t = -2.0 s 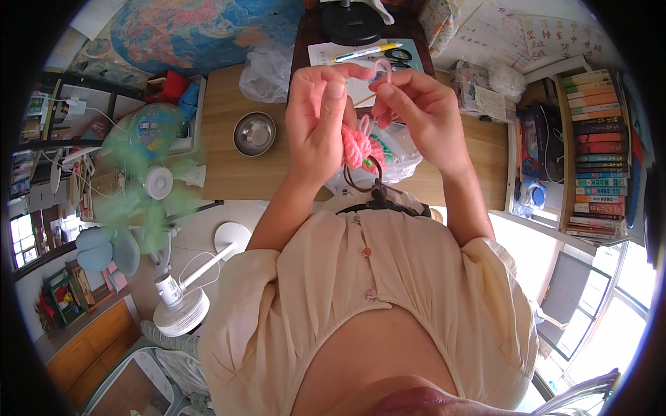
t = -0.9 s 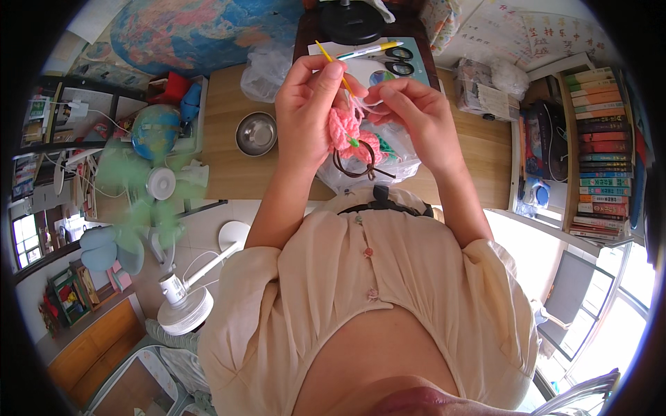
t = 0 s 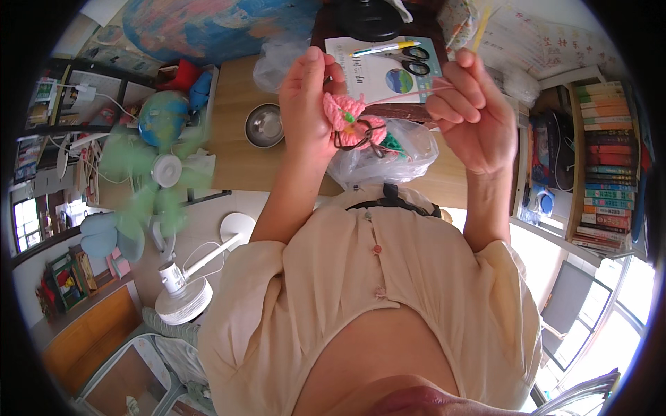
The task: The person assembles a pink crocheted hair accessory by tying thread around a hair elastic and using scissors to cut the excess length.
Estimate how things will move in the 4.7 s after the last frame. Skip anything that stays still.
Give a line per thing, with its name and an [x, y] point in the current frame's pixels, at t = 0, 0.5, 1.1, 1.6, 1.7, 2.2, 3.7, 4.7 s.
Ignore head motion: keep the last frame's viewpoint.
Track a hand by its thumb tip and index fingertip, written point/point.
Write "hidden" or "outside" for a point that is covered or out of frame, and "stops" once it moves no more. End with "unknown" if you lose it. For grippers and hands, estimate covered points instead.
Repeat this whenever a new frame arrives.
pink crocheted hair tie with yarn tail: [352, 121] [351, 130] [331, 147] [331, 143] [334, 142] [334, 142] [330, 133] [353, 118]
yellow plastic yarn needle: [480, 33] [452, 54] [433, 66] [442, 62] [434, 73] [471, 62] [402, 101] [422, 71]
left hand: [311, 52]/[330, 64] [281, 69]/[315, 72] [266, 65]/[300, 65] [268, 62]/[303, 65] [271, 63]/[308, 65] [280, 65]/[334, 73] [239, 60]/[322, 42] [348, 79]/[338, 73]
right hand: [478, 62]/[466, 61] [457, 84]/[427, 93] [441, 100]/[421, 104] [447, 91]/[430, 87] [440, 96]/[425, 90] [462, 83]/[453, 85] [354, 125]/[357, 111] [380, 82]/[374, 88]

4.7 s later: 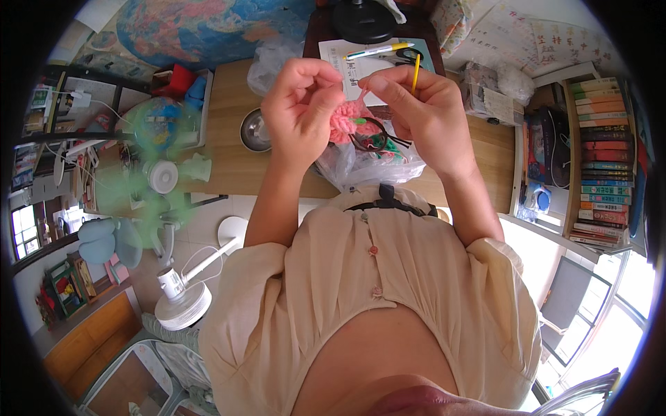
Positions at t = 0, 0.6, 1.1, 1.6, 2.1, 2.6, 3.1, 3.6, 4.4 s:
pink crocheted hair tie with yarn tail: [349, 123] [347, 128] [341, 90] [326, 48] [323, 44] [347, 65] [376, 87] [375, 80] [372, 65]
yellow plastic yarn needle: [416, 74] [428, 47] [432, 42] [483, 83] [552, 122] [517, 74] [479, 38] [423, 12] outside
left hand: [343, 84]/[332, 78] [369, 106]/[354, 89] [368, 87]/[364, 78] [347, 58]/[349, 44] [341, 52]/[341, 39] [348, 48]/[351, 44] [375, 51]/[375, 51] [397, 28]/[402, 13] [365, 17]/[377, 22]
right hand: [375, 86]/[369, 92] [418, 63]/[384, 72] [414, 52]/[405, 73] [470, 95]/[439, 120] [554, 135]/[535, 164] [573, 92]/[573, 93] [459, 30]/[445, 55] [403, 12]/[399, 41] [419, 6]/[404, 16]

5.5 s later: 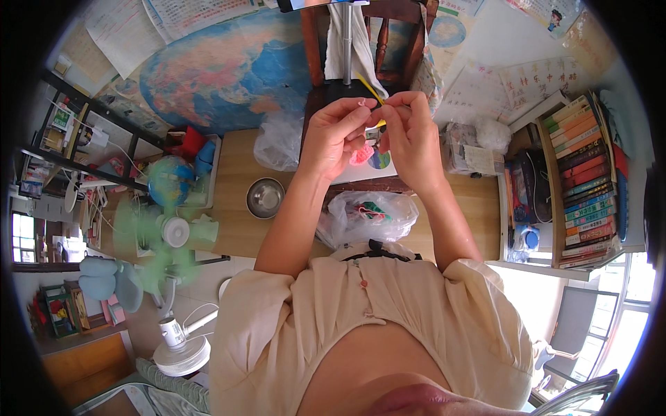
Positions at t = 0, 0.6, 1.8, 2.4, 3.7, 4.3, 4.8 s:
yellow plastic yarn needle: [371, 92] [371, 87] [349, 104] [340, 125] [327, 125] [332, 123] [333, 125]
left hand: [364, 106]/[372, 103] [362, 111]/[370, 110] [354, 107]/[367, 107] [346, 122]/[351, 119] [355, 124]/[356, 125] stops
right hand: [390, 112]/[393, 105] [379, 113]/[373, 101] [370, 121]/[365, 120] [372, 116]/[371, 116] [366, 129]/[366, 127] stops

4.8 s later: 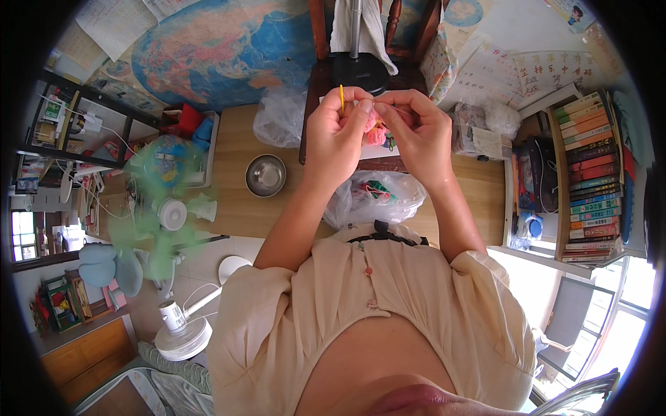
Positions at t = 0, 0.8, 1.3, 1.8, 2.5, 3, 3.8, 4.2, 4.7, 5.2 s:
yellow plastic yarn needle: [342, 99] [344, 102] [367, 92] [374, 91] [382, 93] [384, 94] stops
left hand: [369, 103]/[371, 101] [369, 104]/[367, 101] [365, 103]/[384, 87] [371, 104]/[374, 101] [371, 107]/[382, 108] stops
right hand: [380, 107]/[382, 103] [384, 105]/[381, 107] [391, 100]/[389, 98] [392, 97]/[393, 91] [388, 99]/[394, 93] [389, 98]/[392, 94] [391, 104]/[393, 98] stops

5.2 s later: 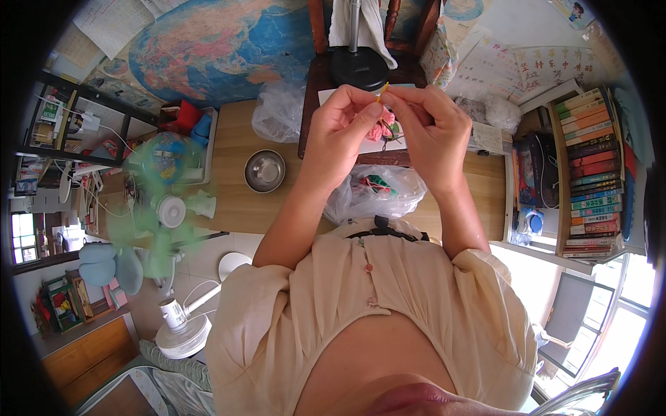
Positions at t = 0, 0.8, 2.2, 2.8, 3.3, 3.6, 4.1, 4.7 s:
yellow plastic yarn needle: [383, 92] [385, 92] [366, 84] [355, 82] [356, 86] [348, 82] [369, 91] [363, 89]
left hand: [376, 105]/[379, 102] [381, 108]/[380, 106] [371, 101]/[376, 97] [366, 96]/[370, 97] [368, 101]/[371, 98] [361, 94]/[366, 95] [369, 100]/[381, 95] [360, 95]/[367, 97]
right hand: [392, 100]/[395, 91] [391, 105]/[393, 92] [383, 105]/[378, 107] [385, 105]/[382, 103] [386, 109]/[384, 105] [390, 106]/[388, 101] [396, 99]/[399, 91] [390, 99]/[395, 92]

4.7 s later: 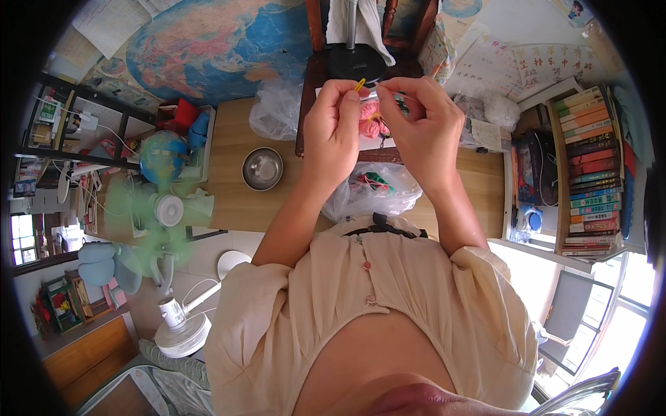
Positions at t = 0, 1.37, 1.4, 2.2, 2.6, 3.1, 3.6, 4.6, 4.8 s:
yellow plastic yarn needle: [360, 85] [369, 83] [369, 83] [372, 86] [375, 88] [376, 90] stops
left hand: [357, 92]/[364, 93] [364, 95]/[368, 94] [364, 95]/[368, 93] [364, 97]/[367, 96] [366, 98]/[368, 97] [366, 101]/[368, 98] [371, 102]/[371, 100] stops

